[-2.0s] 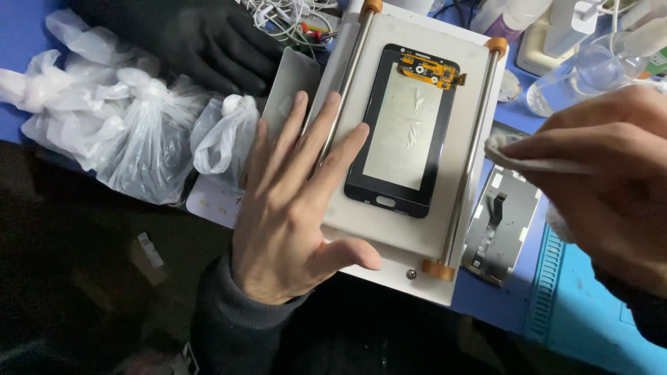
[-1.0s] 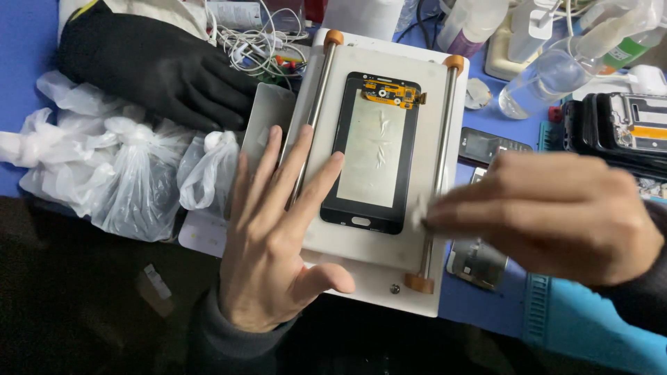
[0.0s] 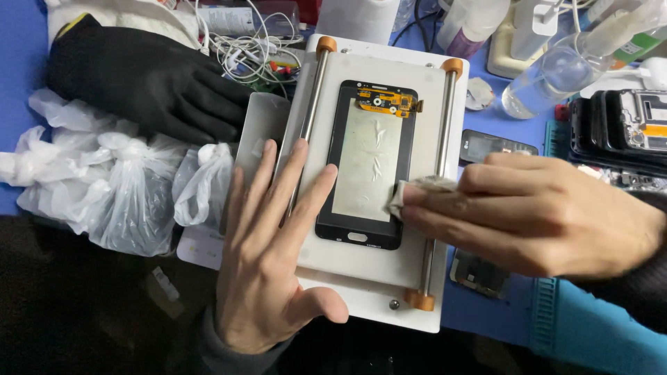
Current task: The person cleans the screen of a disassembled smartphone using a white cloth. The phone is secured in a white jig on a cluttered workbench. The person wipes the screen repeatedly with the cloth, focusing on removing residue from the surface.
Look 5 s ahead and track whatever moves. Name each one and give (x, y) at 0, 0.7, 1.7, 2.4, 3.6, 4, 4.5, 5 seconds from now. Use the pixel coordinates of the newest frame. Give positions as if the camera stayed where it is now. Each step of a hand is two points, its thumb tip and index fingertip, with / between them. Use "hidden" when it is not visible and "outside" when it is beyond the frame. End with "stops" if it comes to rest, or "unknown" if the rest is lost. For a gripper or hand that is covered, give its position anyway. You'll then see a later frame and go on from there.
small white cleaning cloth: (409, 194) (446, 157) (357, 219) (360, 227) (406, 212) (406, 45) (351, 66) (354, 66)
left hand: (341, 313)/(335, 170) (335, 306)/(331, 168) (336, 314)/(330, 168) (326, 317)/(331, 172) (318, 326)/(327, 176) (307, 320)/(327, 177) (313, 323)/(327, 177) (317, 322)/(326, 178)
right hand: (457, 218)/(415, 201) (457, 175)/(444, 171) (381, 257)/(354, 232) (373, 257)/(359, 237) (440, 228)/(417, 223) (416, 44)/(403, 43) (357, 75)/(345, 68) (360, 66)/(358, 51)

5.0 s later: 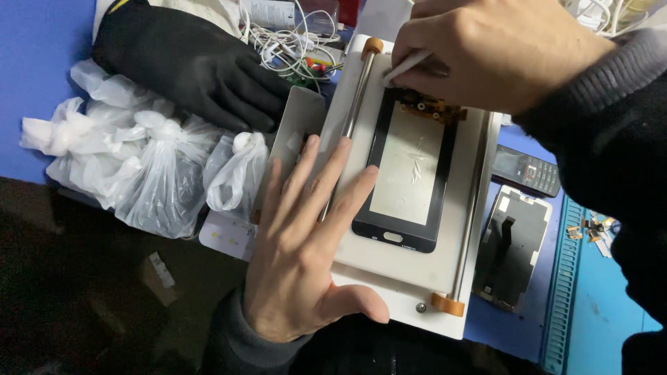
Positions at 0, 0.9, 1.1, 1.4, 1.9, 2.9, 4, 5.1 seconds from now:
small white cleaning cloth: (404, 68) (420, 73) (438, 80) (435, 79) (455, 85) (436, 83) (407, 77) (408, 56)
right hand: (411, 68)/(411, 53) (430, 80)/(433, 66) (450, 87)/(454, 69) (450, 88)/(458, 67) (464, 97)/(465, 80) (450, 84)/(451, 69) (420, 69)/(412, 65) (421, 52)/(418, 50)

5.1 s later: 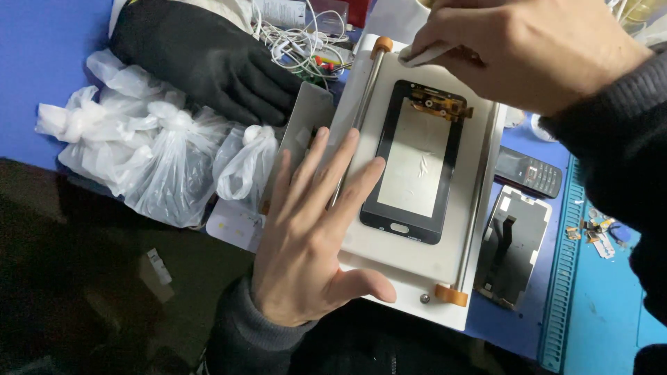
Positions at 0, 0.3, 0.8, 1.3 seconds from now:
small white cleaning cloth: (422, 55) (402, 86) (391, 120) (395, 99)
right hand: (434, 52)/(432, 50) (415, 62)/(409, 71) (404, 102)/(394, 106) (402, 87)/(393, 97)

